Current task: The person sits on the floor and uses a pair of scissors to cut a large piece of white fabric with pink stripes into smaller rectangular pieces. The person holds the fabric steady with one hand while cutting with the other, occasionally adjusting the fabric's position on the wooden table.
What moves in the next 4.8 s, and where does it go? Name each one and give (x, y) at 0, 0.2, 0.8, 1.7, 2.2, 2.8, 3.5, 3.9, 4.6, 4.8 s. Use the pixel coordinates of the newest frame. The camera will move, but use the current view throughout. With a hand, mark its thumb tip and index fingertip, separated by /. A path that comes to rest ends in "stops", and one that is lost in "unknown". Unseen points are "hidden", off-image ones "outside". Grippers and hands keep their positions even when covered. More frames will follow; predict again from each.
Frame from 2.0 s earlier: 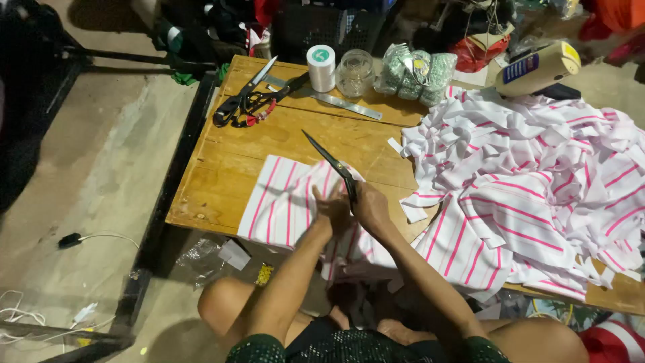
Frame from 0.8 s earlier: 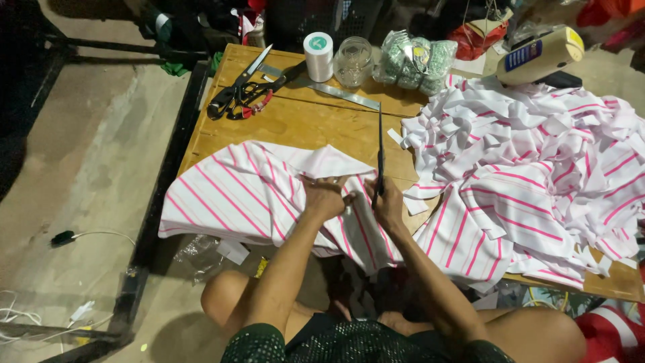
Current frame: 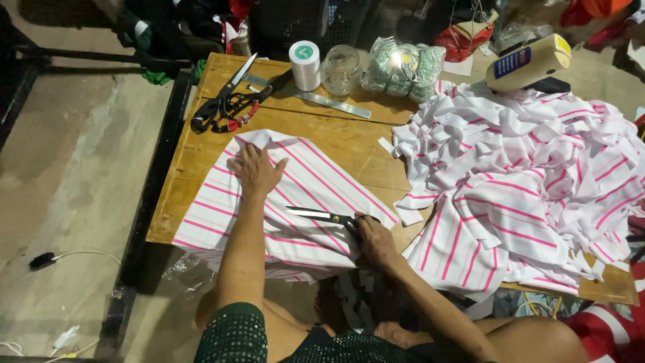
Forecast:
black tailor's scissors: (335, 218) (330, 221) (345, 208) (352, 211) (350, 216) (346, 212) (360, 204) (351, 213) (359, 205) (362, 207)
large pink-striped white fabric: (282, 207) (276, 203) (271, 199) (274, 215) (282, 201) (281, 211) (286, 201) (264, 193) (258, 192) (258, 192)
left hand: (285, 161)/(267, 148) (276, 151)/(258, 135) (324, 217)/(300, 192) (275, 185)/(251, 169) (305, 152)/(293, 131) (234, 194)/(228, 194) (291, 172)/(277, 154) (249, 160)/(231, 146) (314, 141)/(302, 135) (284, 132)/(282, 131)
right hand: (356, 227)/(354, 221) (353, 228)/(354, 223) (362, 225)/(362, 218) (374, 229)/(375, 224) (375, 231)/(371, 223) (371, 227)/(369, 219) (375, 221)/(377, 218) (371, 226)/(371, 222) (366, 223)/(373, 219) (370, 223)/(377, 220)

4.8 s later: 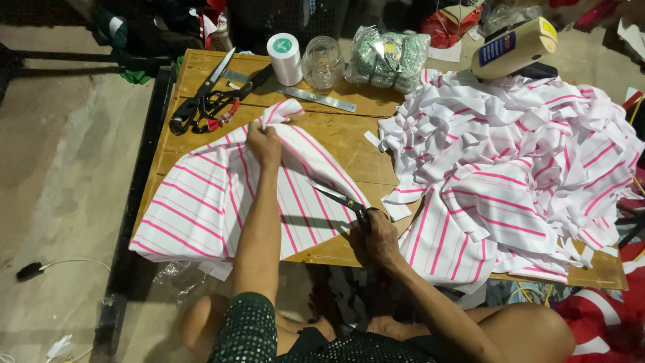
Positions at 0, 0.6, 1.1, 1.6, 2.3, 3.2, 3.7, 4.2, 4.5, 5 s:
black tailor's scissors: (350, 204) (345, 203) (347, 201) (345, 203) (388, 256) (377, 267) (374, 266) (373, 261) (370, 257) (364, 246)
left hand: (267, 129)/(266, 128) (292, 130)/(297, 110) (278, 139)/(269, 122) (271, 175)/(251, 156) (344, 234)/(321, 204) (344, 237)/(322, 205) (344, 238)/(321, 206) (344, 238)/(321, 206) (345, 240)/(321, 208) (346, 244)/(322, 211)
right hand: (358, 220)/(366, 216) (352, 225)/(362, 216) (352, 221)/(363, 211) (352, 220)/(360, 214) (388, 288)/(400, 298) (371, 301)/(385, 310) (370, 294)/(384, 305) (369, 290)/(384, 300) (365, 284)/(377, 295) (361, 276)/(373, 283)

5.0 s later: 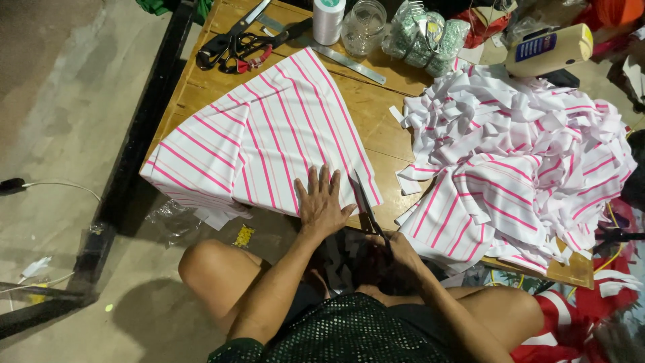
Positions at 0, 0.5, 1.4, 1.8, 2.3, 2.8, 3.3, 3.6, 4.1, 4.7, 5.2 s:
black tailor's scissors: (370, 214) (368, 209) (362, 196) (361, 190) (357, 181) (352, 169) (348, 156) (345, 151) (376, 154) (384, 167) (372, 203)
large pink-striped white fabric: (264, 143) (263, 146) (263, 147) (264, 146) (265, 146) (264, 146) (265, 147) (266, 146) (267, 147) (287, 173) (284, 177)
left hand: (356, 207)/(337, 172) (357, 211)/(337, 174) (355, 214)/(337, 176) (350, 215)/(338, 176) (342, 220)/(339, 177) (348, 221)/(339, 178) (351, 216)/(337, 183) (354, 213)/(337, 187) (348, 215)/(340, 180) (324, 176)/(302, 129) (326, 174)/(298, 139)
right hand: (363, 240)/(371, 249) (362, 227)/(369, 239) (353, 205)/(361, 217) (353, 207)/(360, 219) (352, 196)/(360, 207) (349, 184)/(358, 194) (344, 169)/(351, 178) (342, 164)/(350, 173) (359, 174)/(367, 176) (396, 200)/(398, 189) (375, 226)/(386, 232)

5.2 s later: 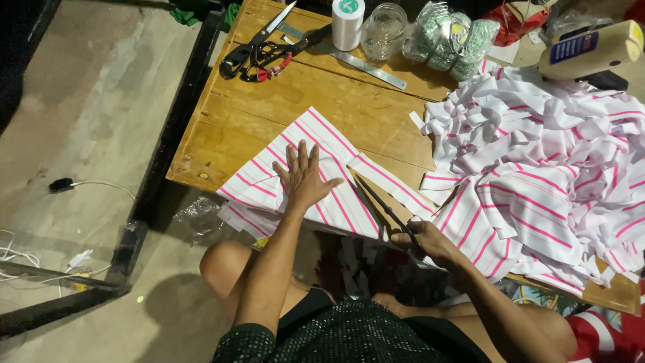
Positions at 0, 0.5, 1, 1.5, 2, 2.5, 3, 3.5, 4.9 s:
black tailor's scissors: (389, 212) (377, 200) (372, 208) (365, 207) (355, 197) (349, 190) (344, 184) (340, 178) (330, 163)
left hand: (341, 182)/(315, 147) (343, 185)/(313, 144) (334, 179)/(310, 143) (335, 182)/(307, 142) (333, 184)/(300, 143) (335, 186)/(298, 143) (335, 185)/(298, 144) (333, 185)/(298, 144) (326, 186)/(299, 144)
right hand: (391, 235)/(403, 242) (372, 218)/(387, 224) (364, 228)/(379, 235) (359, 224)/(374, 231) (351, 218)/(365, 223) (346, 208)/(360, 216) (341, 202)/(357, 211) (337, 194)/(352, 202) (334, 188)/(347, 188)

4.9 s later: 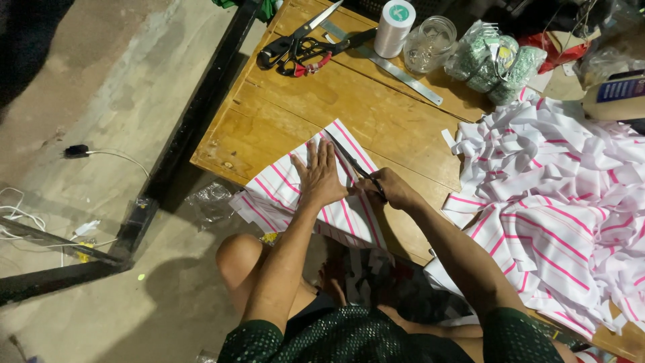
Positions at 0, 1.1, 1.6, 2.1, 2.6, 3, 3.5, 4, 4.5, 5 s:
black tailor's scissors: (358, 168) (342, 187) (348, 190) (330, 167) (324, 157) (384, 150) (379, 193) (373, 180) (384, 171) (454, 209)
large pink-striped white fabric: (312, 188) (297, 186) (303, 176) (303, 176) (303, 176) (335, 188) (327, 167) (309, 149) (307, 152) (318, 154)
narrow pink-striped fabric strip: (365, 159) (365, 159) (388, 181) (429, 171) (604, 126) stops
left hand: (352, 191)/(330, 145) (332, 159)/(319, 138) (379, 176)/(381, 151) (456, 150)/(457, 148) (391, 166)/(394, 158) (355, 188)/(337, 153) (348, 146)/(332, 114) (327, 111)/(315, 81) (380, 200)/(358, 169) (397, 213)/(368, 173)
right hand: (359, 194)/(372, 196) (360, 214)/(363, 209) (361, 205)/(364, 206) (350, 200)/(351, 204) (358, 197)/(360, 201) (395, 175)/(397, 172) (390, 216)/(396, 210) (392, 191)/(393, 186) (395, 191)/(398, 186) (460, 236)/(471, 242)

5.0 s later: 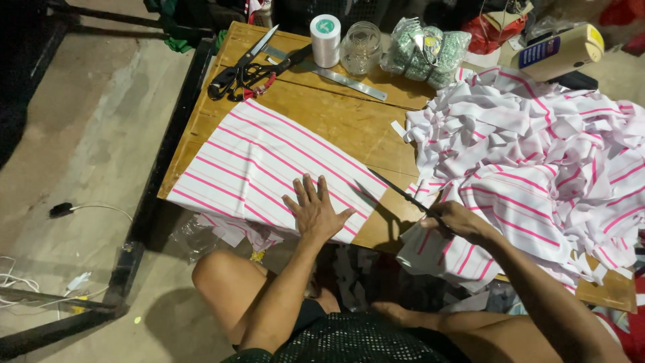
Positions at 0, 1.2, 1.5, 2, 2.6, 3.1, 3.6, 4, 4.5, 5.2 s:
black tailor's scissors: (409, 198) (416, 214) stops
right hand: (419, 222)/(432, 226) (433, 232)/(450, 241) (425, 233)/(442, 239) (426, 236)/(439, 239) (425, 236)/(439, 242) (425, 228)/(435, 234) stops

